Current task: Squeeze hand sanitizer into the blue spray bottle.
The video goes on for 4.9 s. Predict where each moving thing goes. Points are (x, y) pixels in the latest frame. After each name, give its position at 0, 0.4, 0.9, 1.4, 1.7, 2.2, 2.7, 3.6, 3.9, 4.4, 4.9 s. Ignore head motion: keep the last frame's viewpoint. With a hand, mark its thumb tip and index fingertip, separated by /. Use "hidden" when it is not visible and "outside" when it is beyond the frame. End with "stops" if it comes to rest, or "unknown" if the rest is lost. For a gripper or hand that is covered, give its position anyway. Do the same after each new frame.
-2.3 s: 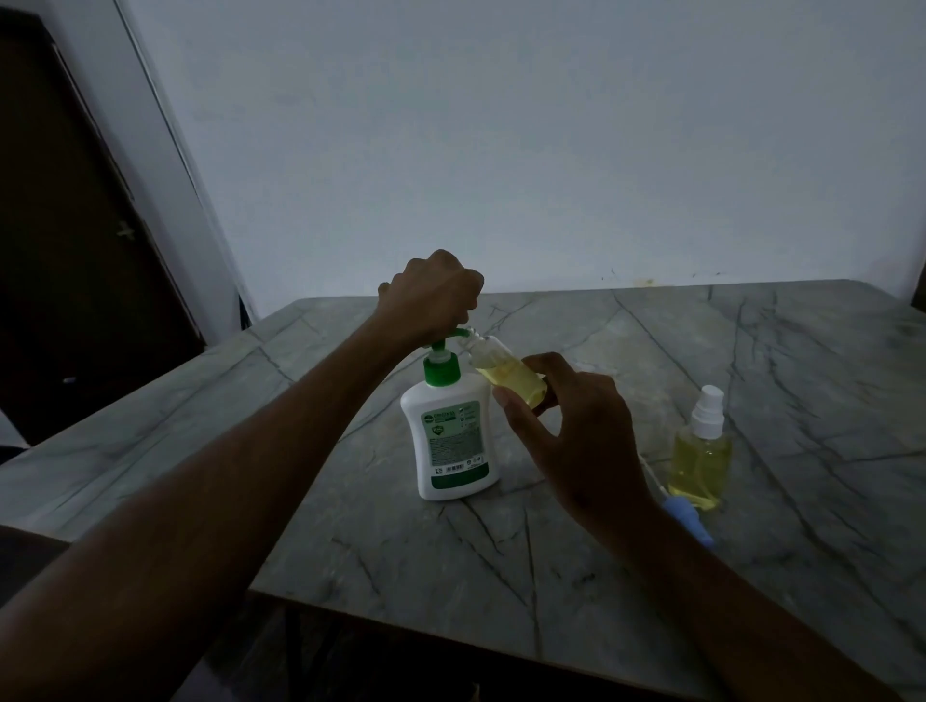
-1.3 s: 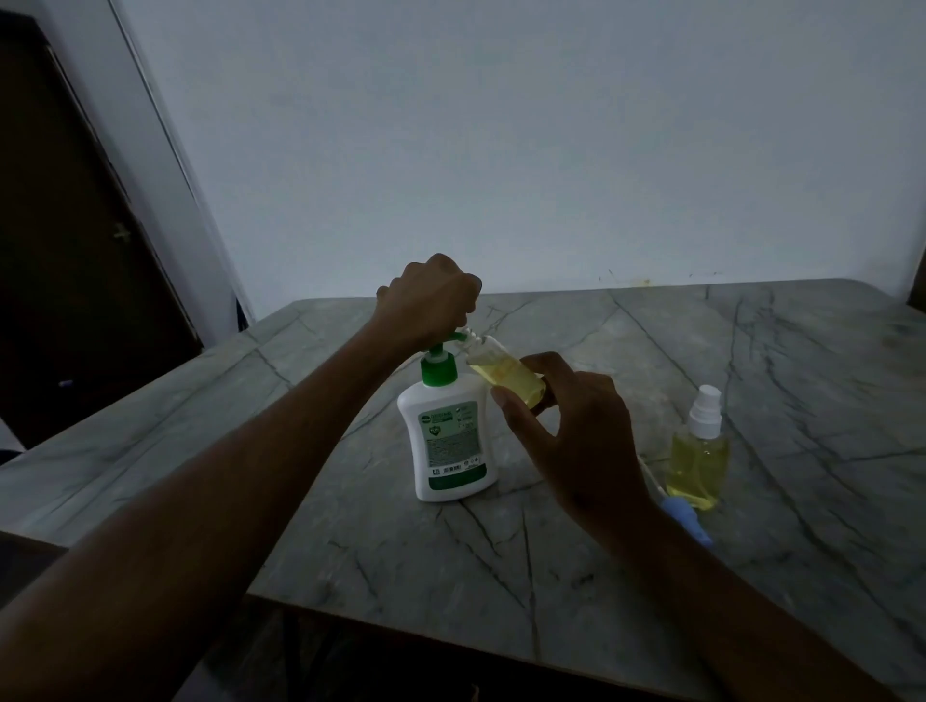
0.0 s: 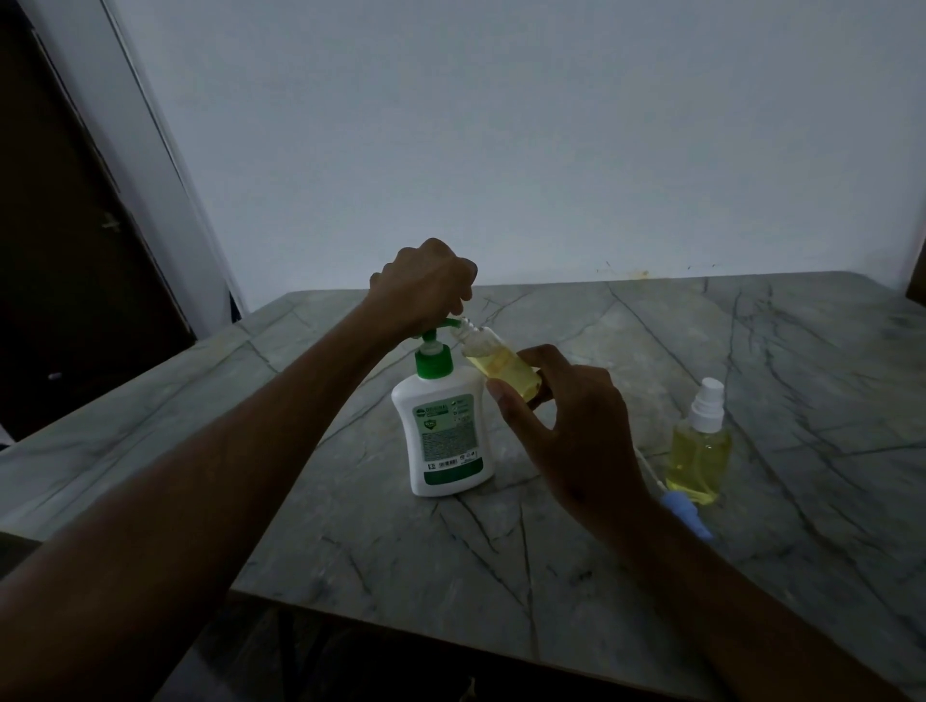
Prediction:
small clear bottle for blue spray cap: (502, 363) (501, 365) (503, 363) (502, 365) (503, 365) (502, 363) (501, 364) (500, 364) (500, 365) (499, 369) (523, 359)

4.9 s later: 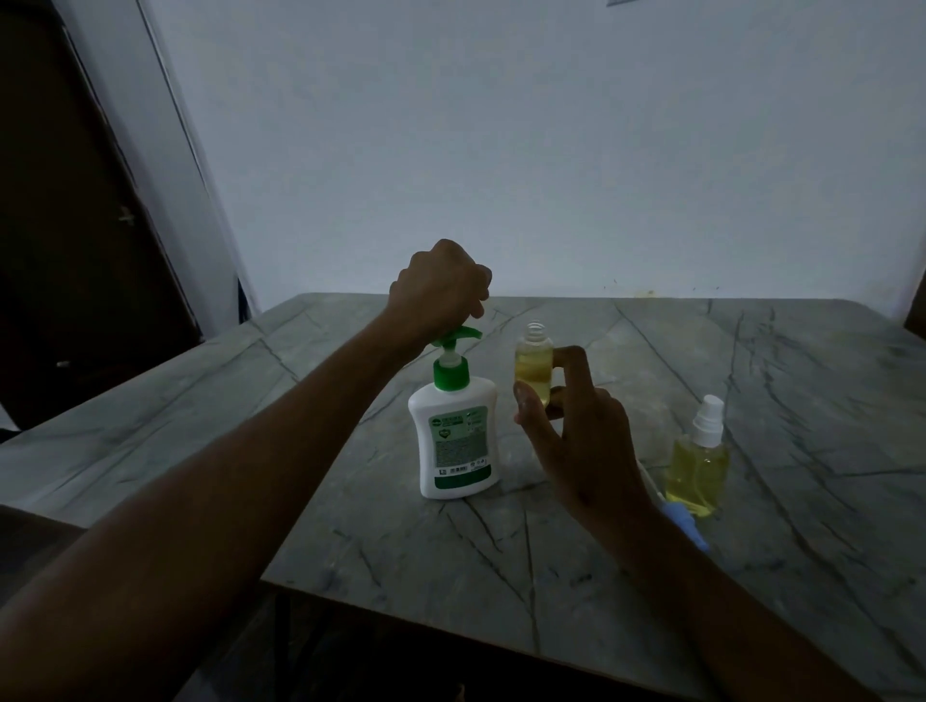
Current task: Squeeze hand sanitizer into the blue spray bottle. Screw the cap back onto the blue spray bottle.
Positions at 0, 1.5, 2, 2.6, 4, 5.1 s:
white sanitizer bottle with green pump: (456, 427) (446, 391) (446, 422) stops
small clear bottle for blue spray cap: (534, 369) (546, 458) (553, 474) (551, 474) (560, 478) (560, 479)
blue spray cap with dip tube: (683, 524) hidden hidden (677, 524) (575, 413) (557, 432)
left hand: (475, 283)/(482, 300) (459, 349)/(453, 330) (552, 504)/(531, 438) (569, 496)/(548, 475) (573, 495)/(557, 466) (572, 494)/(558, 458)
right hand: (520, 383)/(535, 361) (541, 471)/(566, 477) (574, 517)/(583, 459) (663, 549)/(693, 539) (587, 411)/(572, 393) (561, 438)/(548, 422)

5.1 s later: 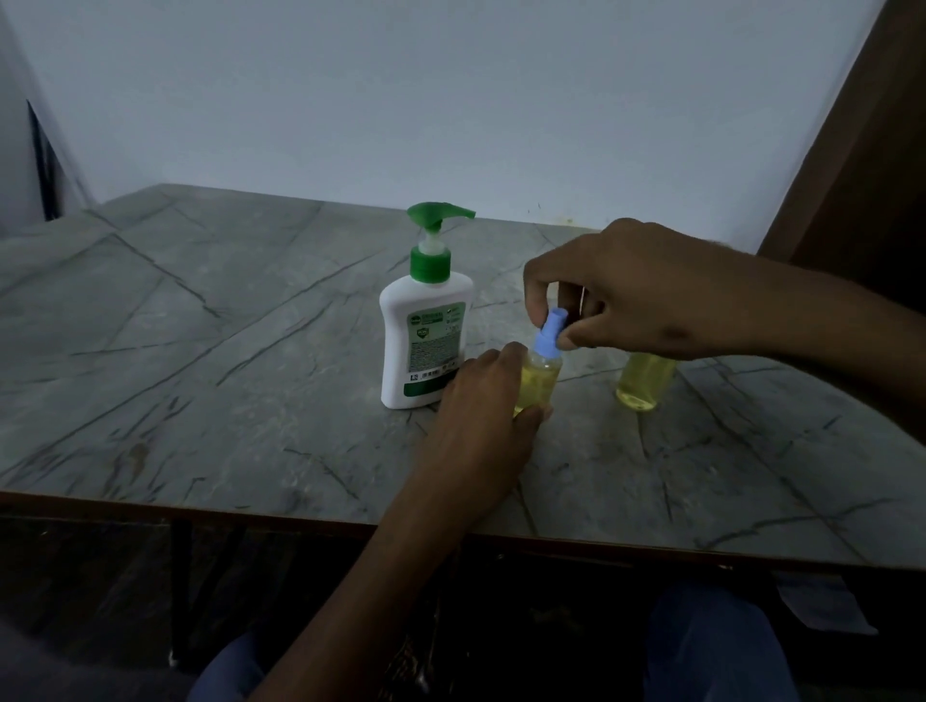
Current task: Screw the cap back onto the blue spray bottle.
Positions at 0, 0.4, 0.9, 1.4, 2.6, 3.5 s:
white sanitizer bottle with green pump: (427, 324) (427, 324) (427, 324) (427, 324) (427, 324) (449, 313)
small clear bottle for blue spray cap: (537, 384) (534, 386) (537, 388) (548, 373) (556, 353) (556, 353)
blue spray cap with dip tube: (550, 333) (551, 340) (560, 343) (554, 325) (560, 301) (560, 301)
left hand: (546, 397)/(529, 365) (548, 397)/(530, 358) (554, 402)/(536, 371) (551, 387)/(537, 382) (557, 386)/(537, 331) (447, 359)/(452, 323)
right hand: (551, 340)/(540, 323) (505, 322)/(568, 313) (523, 284)/(572, 322) (714, 403)/(714, 421) (605, 382)/(616, 347) (665, 431)/(675, 397)

